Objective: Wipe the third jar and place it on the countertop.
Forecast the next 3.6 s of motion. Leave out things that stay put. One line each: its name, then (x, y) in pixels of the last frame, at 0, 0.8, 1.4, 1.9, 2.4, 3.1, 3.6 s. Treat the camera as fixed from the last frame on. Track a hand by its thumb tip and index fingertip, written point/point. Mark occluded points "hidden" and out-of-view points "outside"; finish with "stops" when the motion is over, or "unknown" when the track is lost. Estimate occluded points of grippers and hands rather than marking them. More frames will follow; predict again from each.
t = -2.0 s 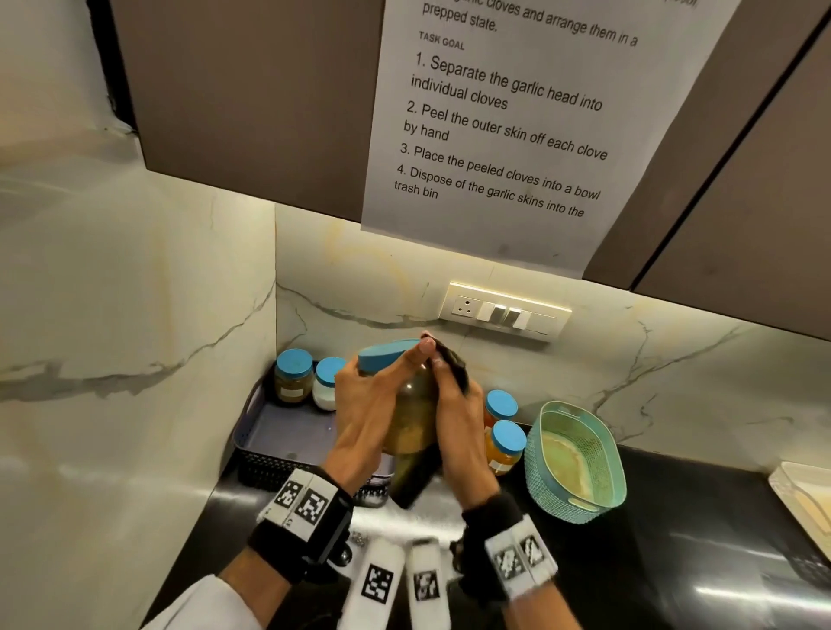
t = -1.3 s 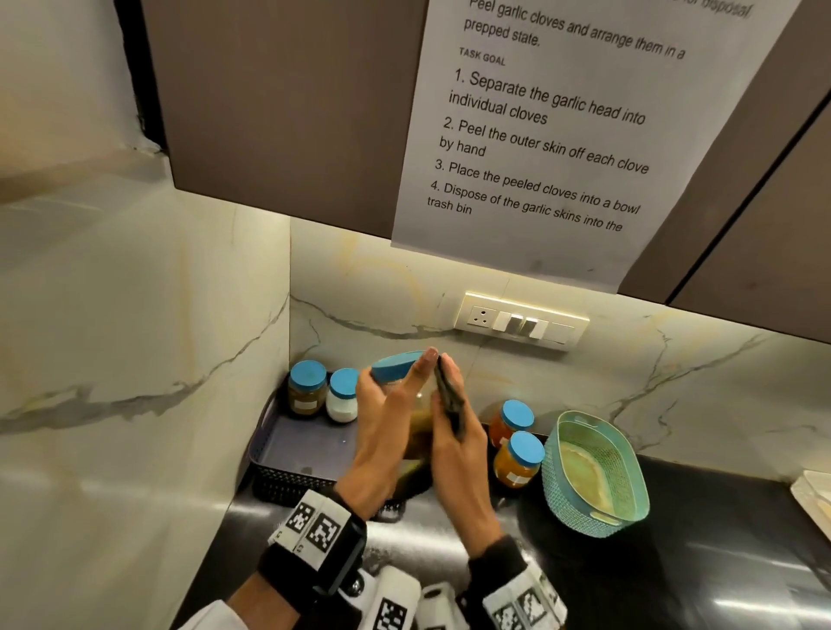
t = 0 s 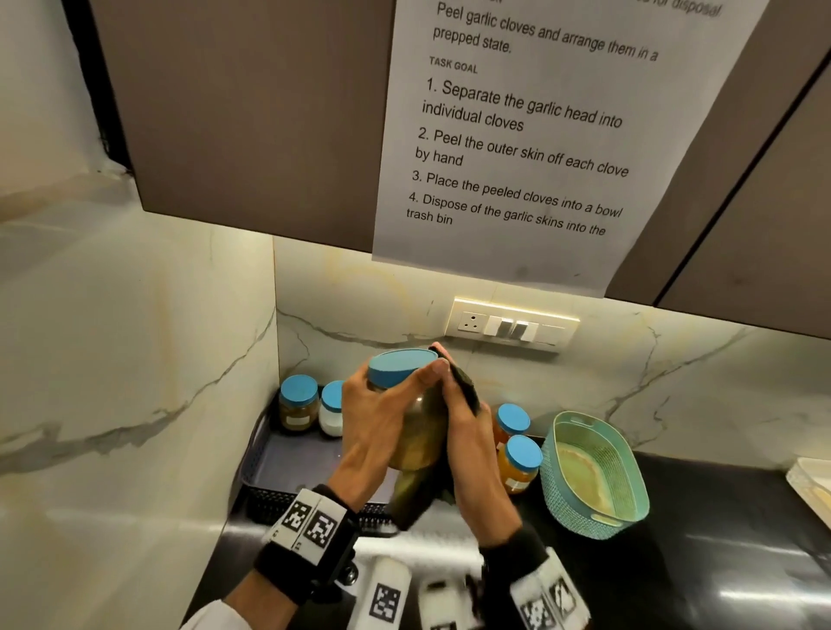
blue-lidded jar with yellowish contents: (412, 408) (395, 407) (415, 431) (403, 410) (418, 418) (407, 418) (375, 406)
dark olive cloth: (439, 439) (435, 421) (456, 447) (444, 428) (441, 464) (434, 461) (408, 430)
left hand: (439, 364)/(410, 355) (421, 359)/(399, 359) (439, 376)/(421, 385) (434, 365)/(406, 356) (440, 381)/(406, 371) (431, 376)/(411, 365) (410, 354)/(394, 364)
right hand: (442, 376)/(423, 366) (416, 411)/(422, 373) (447, 424)/(446, 389) (433, 409)/(428, 376) (446, 405)/(435, 381) (435, 389)/(423, 364) (397, 425)/(402, 377)

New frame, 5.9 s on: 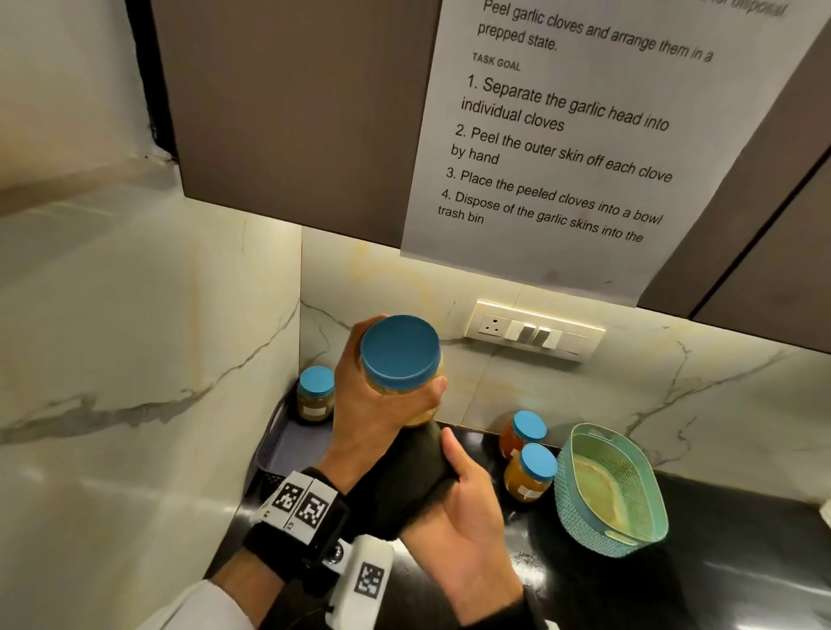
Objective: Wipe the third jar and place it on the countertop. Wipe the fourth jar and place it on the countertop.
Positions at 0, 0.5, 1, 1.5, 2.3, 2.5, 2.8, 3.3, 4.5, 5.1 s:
blue-lidded jar with yellowish contents: (403, 368) (440, 416) (459, 430) (540, 494) (539, 511) stops
blue-lidded jar with white contents: (350, 401) (350, 401) (350, 401) (350, 401) (350, 401) (350, 401) (350, 401) (357, 401) (375, 557) (380, 565)
dark olive cloth: hidden hidden (454, 540) (537, 603) (610, 609) (600, 583) (547, 537) (468, 498) (422, 524) (405, 573)
left hand: (445, 387)/(397, 325) (481, 442)/(434, 373) (492, 456)/(450, 393) (579, 501)/(540, 456) (563, 531)/(554, 486) (566, 528)/(548, 487) (483, 487)/(487, 481) (371, 405)/(352, 376) (393, 581)/(367, 515) (392, 582)/(386, 543)

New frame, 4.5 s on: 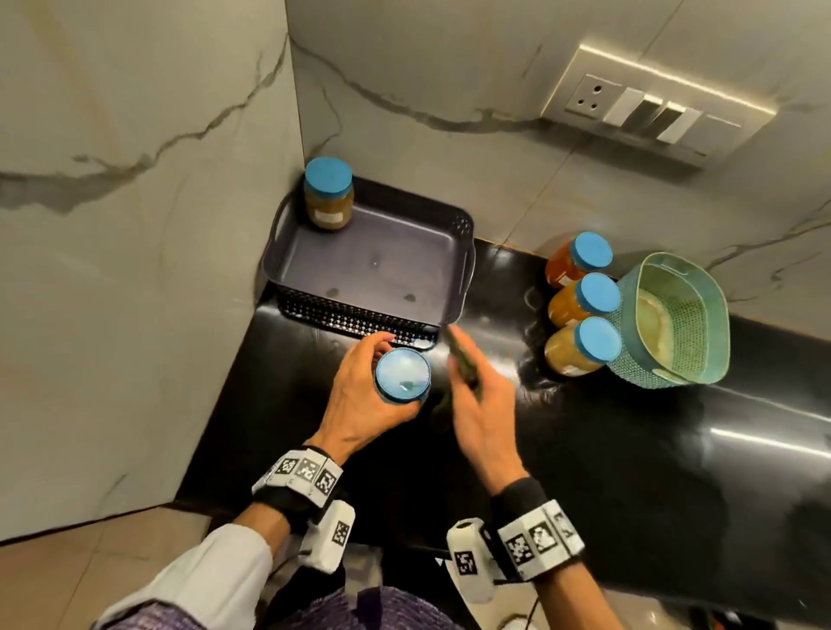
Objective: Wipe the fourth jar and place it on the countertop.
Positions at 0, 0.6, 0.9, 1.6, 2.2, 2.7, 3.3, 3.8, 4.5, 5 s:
blue-lidded jar with white contents: (401, 377) (407, 383) (408, 390) (403, 395) (411, 392) (409, 385) (412, 392) (412, 392) (409, 385) (407, 370)
dark olive cloth: (458, 359) (435, 400) (431, 386) (406, 374) (412, 404) (396, 391) (432, 378) (424, 403) (432, 387) (497, 390)
left hand: (421, 405)/(394, 340) (420, 402)/(414, 367) (428, 413)/(416, 365) (423, 408)/(414, 371) (422, 408)/(416, 368) (412, 401)/(415, 370) (431, 413)/(419, 368) (424, 414)/(417, 370) (422, 391)/(420, 366) (438, 381)/(409, 333)
right hand: (450, 364)/(451, 329) (414, 423)/(397, 405) (435, 405)/(423, 389) (409, 390)/(393, 375) (418, 431)/(401, 414) (404, 415)/(387, 397) (434, 393)/(424, 377) (427, 423)/(415, 407) (424, 368)/(417, 361) (519, 348)/(514, 340)

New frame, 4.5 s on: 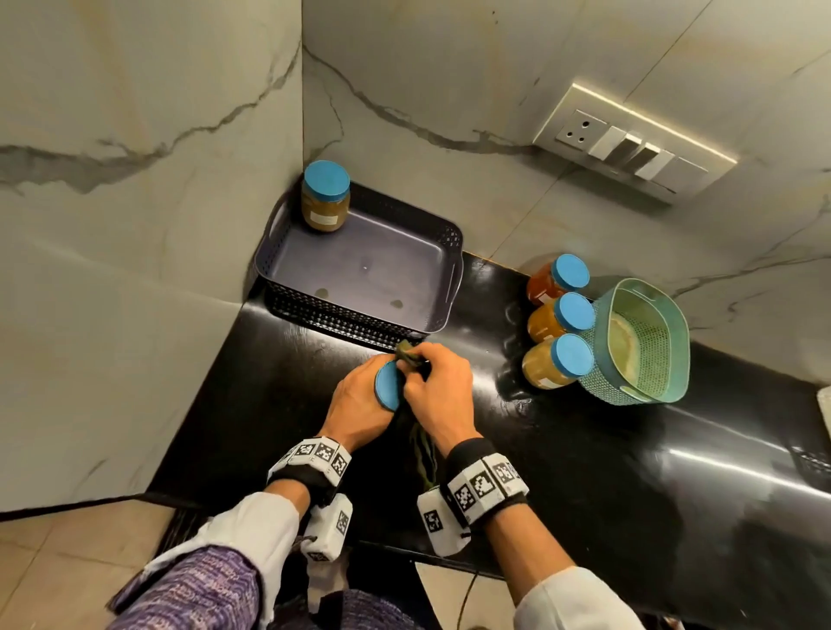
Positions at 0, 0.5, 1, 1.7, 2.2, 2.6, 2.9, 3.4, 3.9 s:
blue-lidded jar with white contents: (392, 387) (393, 373) (446, 332) (451, 282) (429, 265) (447, 272) (465, 247) (510, 238) (519, 241)
dark olive cloth: (415, 390) (481, 392) (517, 298) (532, 258) (508, 273) (530, 257) (551, 259) (605, 257) (605, 274)
left hand: (405, 393)/(405, 369) (424, 382)/(398, 335) (484, 298)/(469, 265) (514, 215)/(486, 219) (494, 187)/(460, 198) (513, 200)/(475, 191) (546, 173)/(501, 159) (629, 140)/(547, 149) (668, 126)/(554, 156)
right hand: (409, 370)/(403, 364) (503, 354)/(499, 346) (502, 267)/(478, 257) (504, 223)/(476, 214) (492, 233)/(468, 210) (511, 219)/(478, 202) (540, 219)/(500, 200) (594, 204)/(554, 196) (591, 230)/(550, 212)

